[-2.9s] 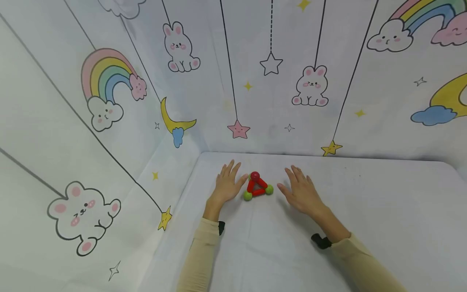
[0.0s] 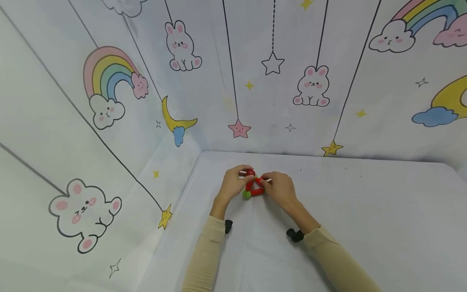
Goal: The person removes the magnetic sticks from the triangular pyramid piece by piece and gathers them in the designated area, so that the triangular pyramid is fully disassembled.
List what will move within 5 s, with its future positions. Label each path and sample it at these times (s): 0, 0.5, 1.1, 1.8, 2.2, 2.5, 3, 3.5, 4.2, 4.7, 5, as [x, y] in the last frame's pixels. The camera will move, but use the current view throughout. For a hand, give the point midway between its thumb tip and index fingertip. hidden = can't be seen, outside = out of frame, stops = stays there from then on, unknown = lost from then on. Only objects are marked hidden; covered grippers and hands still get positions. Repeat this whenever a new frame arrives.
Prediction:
red magnetic ball: [250, 173] [241, 172] [236, 173] [236, 180] [238, 182] [239, 182] stops
green magnetic ball: [247, 195] [247, 195] [246, 195] [254, 195] [257, 196] stops
green magnetic ball: hidden [267, 189] [268, 189] [275, 188] [278, 188] stops
red magnetic stick: hidden [247, 174] [244, 175] [247, 178] [249, 180] [250, 180] [249, 180] [249, 180] [248, 182] stops
red magnetic stick: [260, 180] [273, 181] [276, 186] [284, 187] [288, 189] [289, 190] stops
red magnetic stick: hidden [249, 185] [249, 186] [256, 186] [258, 186] stops
red magnetic stick: [257, 192] [258, 192] [257, 192] [264, 192] [267, 192] stops
red magnetic stick: hidden [259, 183] [259, 183] [266, 182] [269, 183] stops
left hand: [255, 173] [247, 172] [240, 173] [239, 178] [241, 181] [243, 181] [240, 178] [240, 178] [244, 181] stops
right hand: [263, 181] [273, 182] [281, 185] [292, 188] [296, 191] [297, 192] [288, 180] [262, 176] [249, 179] [247, 183] [247, 185]

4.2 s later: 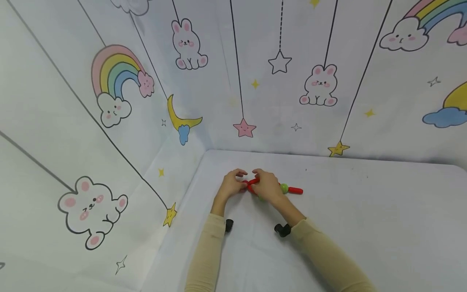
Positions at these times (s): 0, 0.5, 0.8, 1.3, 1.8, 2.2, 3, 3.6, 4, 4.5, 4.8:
red magnetic ball: [244, 183] [245, 185] [245, 185] [246, 186] [246, 187] [240, 183] [233, 168] stops
left hand: [248, 180] [250, 182] [249, 183] [249, 183] [250, 182] [243, 178] [234, 164] [236, 163] [233, 163] [238, 169] [252, 178]
right hand: [254, 179] [251, 183] [252, 185] [251, 186] [252, 186] [253, 187] [255, 185] [260, 185] [267, 186] [272, 189] [270, 193]

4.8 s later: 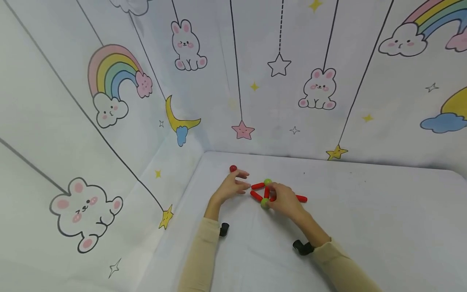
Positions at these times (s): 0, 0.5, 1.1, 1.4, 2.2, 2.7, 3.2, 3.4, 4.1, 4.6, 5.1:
red magnetic stick: [256, 195] [258, 197] [257, 196] [257, 196] [257, 196] [242, 186] [235, 181] [233, 178] stops
left hand: [250, 180] [258, 188] [256, 187] [256, 187] [254, 186] [240, 179] [231, 173] [228, 171] stops

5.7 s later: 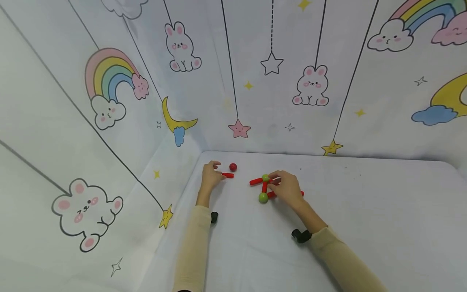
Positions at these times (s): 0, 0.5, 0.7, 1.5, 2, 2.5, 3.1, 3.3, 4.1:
red magnetic stick: [255, 182] [255, 182] [255, 182] [257, 183] [259, 184] [260, 184] [246, 179] [239, 177] [229, 178]
left hand: [224, 171] [241, 174] [246, 176] [255, 178] [258, 178] [257, 179] [243, 175] [236, 175] [224, 174]

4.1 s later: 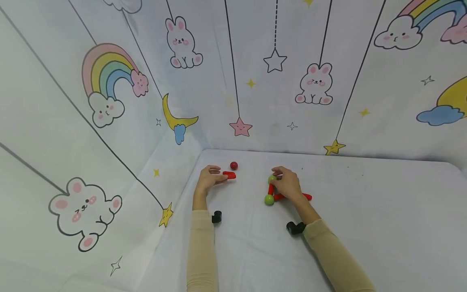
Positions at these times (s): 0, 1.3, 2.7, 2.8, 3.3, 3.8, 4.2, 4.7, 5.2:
green magnetic ball: [269, 200] [269, 200] [269, 200] [269, 200] [268, 203] [276, 208] stops
green magnetic ball: [271, 179] [272, 179] [272, 180] [272, 180] [266, 182] [263, 188] [262, 188] [261, 188] [254, 179]
red magnetic stick: [307, 196] [307, 196] hidden hidden [301, 191] [298, 183] stops
red magnetic stick: [271, 189] [271, 189] [271, 189] [271, 189] [267, 193] [270, 200] stops
red magnetic stick: hidden hidden [280, 185] [280, 185] [273, 184] [271, 189] stops
left hand: [224, 173] [223, 173] [259, 171] [262, 173] [264, 176] [268, 183] [267, 183] [265, 182] [257, 174]
right hand: [273, 176] [274, 176] [278, 180] [277, 179] [267, 181] [265, 186] stops

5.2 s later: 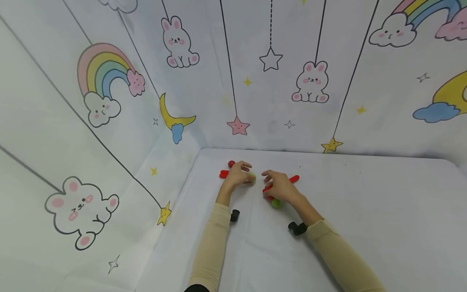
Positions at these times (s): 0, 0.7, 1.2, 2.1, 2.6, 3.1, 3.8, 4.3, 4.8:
green magnetic ball: [252, 178] [248, 167] stops
left hand: [254, 173] [249, 161] [250, 159] [246, 155] [252, 167] [264, 184] [268, 187] stops
right hand: [264, 185] [263, 187] [263, 188] [262, 187] [268, 188] [275, 192] [273, 195] stops

